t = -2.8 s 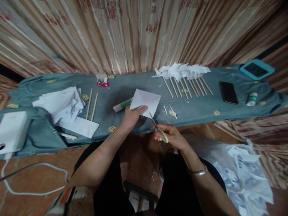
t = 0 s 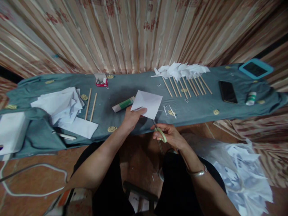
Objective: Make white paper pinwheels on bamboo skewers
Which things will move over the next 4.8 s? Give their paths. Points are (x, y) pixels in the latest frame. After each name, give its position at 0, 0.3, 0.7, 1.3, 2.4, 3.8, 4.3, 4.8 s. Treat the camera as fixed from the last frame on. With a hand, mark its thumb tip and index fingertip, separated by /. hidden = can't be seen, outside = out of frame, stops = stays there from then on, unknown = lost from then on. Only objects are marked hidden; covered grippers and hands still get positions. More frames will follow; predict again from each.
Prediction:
creased white paper square: (147, 104) (142, 100) (156, 116) (157, 115) (145, 99) (148, 101) stops
green-handled scissors: (157, 127) (164, 126) (180, 110) (172, 113) (157, 128) (157, 126) stops
left hand: (148, 109)/(144, 108) (143, 106)/(140, 103) (154, 121)/(150, 120) (155, 114)/(154, 113) (143, 101)/(140, 101) (147, 104)/(143, 106) (147, 104)/(144, 107) (148, 105)/(145, 108)
right hand: (152, 134)/(151, 131) (164, 133)/(160, 131) (171, 115)/(172, 110) (164, 120)/(168, 114) (154, 134)/(151, 130) (153, 132)/(152, 129) stops

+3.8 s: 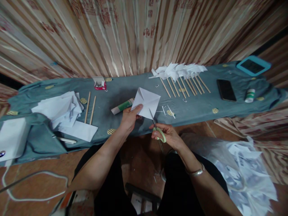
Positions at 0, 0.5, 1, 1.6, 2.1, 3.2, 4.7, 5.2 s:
creased white paper square: (146, 103) (147, 103) (148, 104) (148, 104) (147, 103) (157, 120) (141, 98) (143, 99)
green-handled scissors: (156, 127) (156, 127) (156, 126) (156, 127) (155, 127) (177, 114) (154, 123) (154, 123)
left hand: (145, 105)/(142, 108) (145, 106)/(143, 109) (146, 107)/(144, 110) (146, 107)/(144, 109) (145, 106)/(143, 109) (154, 117)/(152, 117) (142, 103)/(139, 105) (144, 105)/(140, 105)
right hand: (152, 133)/(151, 130) (152, 133)/(151, 130) (151, 133)/(151, 130) (151, 133)/(151, 130) (151, 133)/(151, 132) (168, 121)/(170, 115) (149, 127)/(148, 128) (149, 127)/(149, 128)

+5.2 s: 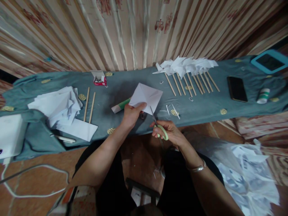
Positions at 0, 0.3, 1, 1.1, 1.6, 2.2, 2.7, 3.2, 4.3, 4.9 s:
creased white paper square: (146, 98) (147, 98) (147, 99) (147, 99) (148, 100) (148, 102) (147, 103) (147, 103) (150, 110) (146, 111)
green-handled scissors: (157, 124) (157, 124) (157, 123) (157, 123) (158, 123) (158, 125) (157, 127) (156, 127) (176, 108) (176, 106)
left hand: (147, 104)/(143, 104) (148, 104)/(143, 105) (148, 105)/(144, 106) (148, 105)/(144, 106) (148, 106)/(144, 107) (149, 108)/(145, 108) (149, 108)/(145, 108) (148, 109)/(145, 108) (149, 115)/(148, 108) (123, 108)/(122, 100)
right hand: (152, 129)/(152, 129) (152, 129)/(151, 129) (152, 130)/(152, 128) (152, 130)/(152, 128) (151, 132)/(152, 128) (151, 134)/(152, 129) (151, 135)/(152, 131) (150, 135)/(152, 131) (179, 114)/(182, 109) (174, 111)/(180, 106)

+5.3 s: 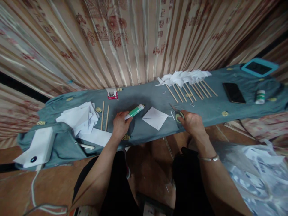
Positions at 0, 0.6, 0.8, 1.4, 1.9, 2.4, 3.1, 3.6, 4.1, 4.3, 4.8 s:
green and white glue stick: (135, 112) (161, 121) (163, 119) (173, 115) (179, 118) (177, 109) (166, 108) (164, 109) (161, 110) (159, 110) (158, 111)
white glue stick cap: (126, 118) (150, 131) (151, 129) (133, 115) stops
left hand: (132, 117)/(131, 113) (157, 130)/(157, 126) (156, 127)/(153, 124) (132, 116)/(136, 111) (147, 121)/(151, 116) (158, 134)/(159, 125) stops
right hand: (179, 118)/(181, 115) (159, 123)/(156, 122) (163, 118)/(162, 120) (174, 109)/(172, 113) (177, 117)/(177, 115) (171, 110)/(171, 113) (158, 111)/(161, 109) (157, 114)/(160, 112) (154, 116)/(159, 115) (154, 116)/(158, 114) (153, 117)/(156, 115)

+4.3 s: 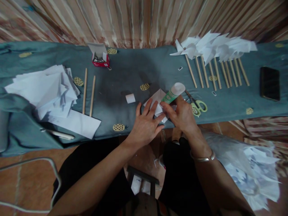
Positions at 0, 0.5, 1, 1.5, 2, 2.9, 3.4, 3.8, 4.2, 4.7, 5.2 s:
green and white glue stick: (171, 95) (169, 96) (171, 98) (174, 99) (174, 97) (170, 96) (194, 92) (205, 95) (205, 95) (187, 101) (178, 104)
white glue stick cap: (130, 98) (130, 98) (130, 98) (130, 98) (130, 98) (130, 98) (130, 98) (130, 98) (130, 98) (152, 104) (154, 106)
left hand: (163, 126)/(165, 114) (163, 126)/(165, 114) (163, 126)/(165, 114) (163, 126)/(166, 113) (162, 126)/(166, 114) (163, 127)/(165, 114) (162, 126)/(165, 114) (162, 121)/(165, 109) (131, 101)/(133, 91) (153, 108)/(154, 99) (157, 110)/(158, 101)
right hand: (161, 103)/(166, 100) (160, 104)/(163, 102) (161, 107)/(166, 107) (164, 108)/(168, 107) (164, 105)/(168, 103) (160, 105)/(165, 103) (178, 99)/(180, 100) (198, 94)/(196, 96) (207, 94)/(201, 97) (187, 102)/(183, 104) (180, 105)/(179, 105)

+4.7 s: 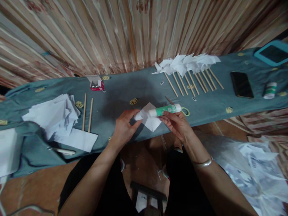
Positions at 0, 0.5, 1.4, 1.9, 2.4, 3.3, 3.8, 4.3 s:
green and white glue stick: (165, 110) (159, 114) (150, 117) (125, 110) stops
white glue stick cap: (138, 116) (140, 118) (136, 123) (124, 120) (114, 118) stops
left hand: (141, 119)/(140, 112) (144, 121)/(144, 113) (145, 122)/(143, 116) (130, 120)/(127, 109) (147, 125)/(149, 123) (152, 132)/(150, 124) (153, 133)/(153, 129) (152, 130)/(154, 128)
right hand: (164, 112)/(164, 113) (158, 115)/(160, 115) (148, 120)/(149, 118) (159, 125)/(154, 121) (160, 126)/(156, 122) (158, 131)/(154, 126) (161, 135)/(156, 125) (157, 132)/(157, 126)

